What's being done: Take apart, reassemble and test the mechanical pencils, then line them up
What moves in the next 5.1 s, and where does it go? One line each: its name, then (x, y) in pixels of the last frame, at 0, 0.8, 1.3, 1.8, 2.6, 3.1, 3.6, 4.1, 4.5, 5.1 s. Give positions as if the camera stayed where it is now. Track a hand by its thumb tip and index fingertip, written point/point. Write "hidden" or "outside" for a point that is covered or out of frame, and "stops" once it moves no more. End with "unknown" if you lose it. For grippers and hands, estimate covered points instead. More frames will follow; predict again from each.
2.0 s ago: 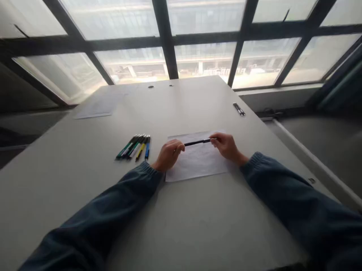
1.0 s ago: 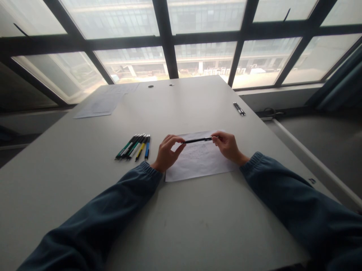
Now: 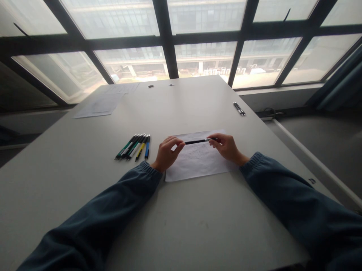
left hand: (185, 144)/(183, 146) (184, 145)/(183, 152) (178, 142)/(182, 153) (188, 147)/(183, 140) (184, 144)/(183, 144) (185, 145)/(183, 147) (185, 145)/(182, 151) (185, 144)/(183, 154) (180, 140)/(184, 136) (188, 147)/(187, 146)

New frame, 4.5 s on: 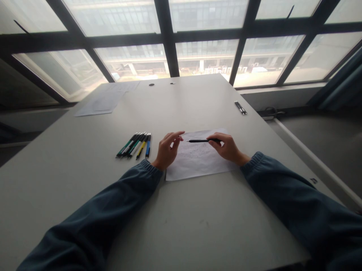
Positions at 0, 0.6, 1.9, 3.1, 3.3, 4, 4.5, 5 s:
black mechanical pencil: (204, 141) (203, 142) (214, 131) (206, 136) stops
thin inner refill tube: hidden hidden (191, 133) (197, 143) (196, 139) (200, 144) stops
left hand: (181, 139)/(185, 134) (189, 145)/(188, 144) (181, 138)/(180, 140) (189, 145)/(188, 146) (184, 140)/(184, 142) (185, 144)/(186, 143) (183, 144)/(184, 144) (182, 145)/(185, 137)
right hand: (209, 142)/(207, 141) (208, 143)/(205, 142) (220, 133)/(217, 133) (206, 144)/(203, 144) (208, 139)/(206, 141) (209, 143)/(208, 146) (208, 141)/(209, 145) (209, 140)/(210, 144)

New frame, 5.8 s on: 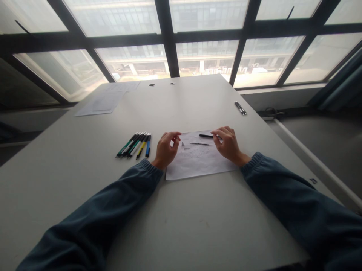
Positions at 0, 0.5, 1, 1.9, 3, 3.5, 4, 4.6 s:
left hand: (177, 139)/(181, 135) (186, 143)/(185, 143) (188, 148)/(187, 148) (184, 143)/(184, 143) (189, 147)/(189, 147) (182, 139)/(184, 136) (184, 144)/(184, 142) (183, 140)/(183, 140)
right hand: (214, 135)/(211, 136) (210, 139)/(209, 141) (209, 143)/(208, 145) (208, 141)/(209, 143) (205, 146)/(204, 148) (207, 144)/(206, 146) (209, 139)/(208, 143) (208, 141)/(207, 143)

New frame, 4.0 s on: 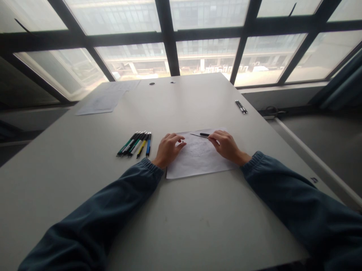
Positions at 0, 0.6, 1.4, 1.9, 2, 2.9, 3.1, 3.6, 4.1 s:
black mechanical pencil: (205, 134) (205, 134) (205, 134) (205, 134) (205, 134) (210, 136) (210, 137) (213, 131) (210, 134)
thin inner refill tube: (200, 136) (198, 137) (197, 141) (197, 142) (197, 142) (197, 143) (197, 142) (189, 132) (192, 136)
silver pencil tip cone: (184, 142) (184, 136) (187, 141) (188, 141) (189, 142) (189, 143) (188, 142) (181, 135) (183, 136)
left hand: (185, 143)/(185, 141) (184, 139)/(183, 139) (187, 142)/(186, 142) (189, 143)/(190, 141) (189, 144)/(191, 142) (189, 144)/(189, 144) (188, 143)/(189, 143) (180, 136)/(181, 136) (182, 138)/(183, 137)
right hand: (209, 138)/(209, 142) (209, 140)/(208, 142) (207, 142)/(206, 145) (207, 143)/(206, 146) (207, 143)/(206, 146) (213, 137)/(212, 138) (213, 137)/(213, 138) (217, 132)/(215, 133) (214, 135)/(213, 135)

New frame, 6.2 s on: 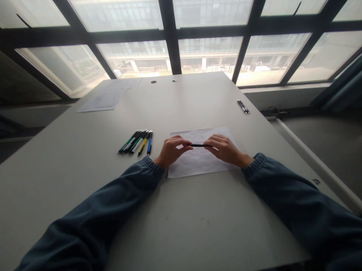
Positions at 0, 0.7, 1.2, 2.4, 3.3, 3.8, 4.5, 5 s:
left hand: (194, 148)/(192, 145) (194, 150)/(192, 146) (195, 151)/(194, 146) (193, 147)/(191, 146) (192, 145)/(186, 151) (193, 146)/(192, 145) (191, 144)/(184, 155) (194, 147)/(189, 151)

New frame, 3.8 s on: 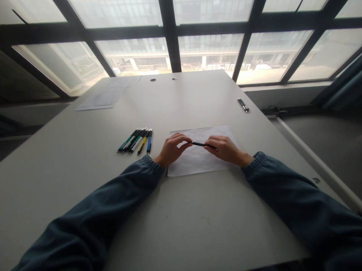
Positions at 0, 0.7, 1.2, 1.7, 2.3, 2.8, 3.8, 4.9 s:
black mechanical pencil: (204, 145) (204, 147) (204, 145) (203, 144) (211, 135) (224, 138) (224, 132) (223, 134)
silver pencil tip cone: (192, 142) (191, 146) (192, 145) (192, 145) (198, 143) (218, 153) (209, 130) (211, 138)
left hand: (193, 145)/(192, 143) (191, 143)/(184, 154) (194, 145)/(189, 149) (194, 147)/(191, 148) (192, 143)/(191, 143) (185, 137)/(187, 144) (195, 154)/(197, 146) (194, 153)/(197, 146)
right hand: (206, 148)/(205, 148) (206, 148)/(206, 148) (206, 148)/(205, 147) (206, 145)/(205, 145) (222, 123)/(219, 128) (228, 120)/(228, 125) (213, 129)/(213, 132) (210, 135)/(214, 138)

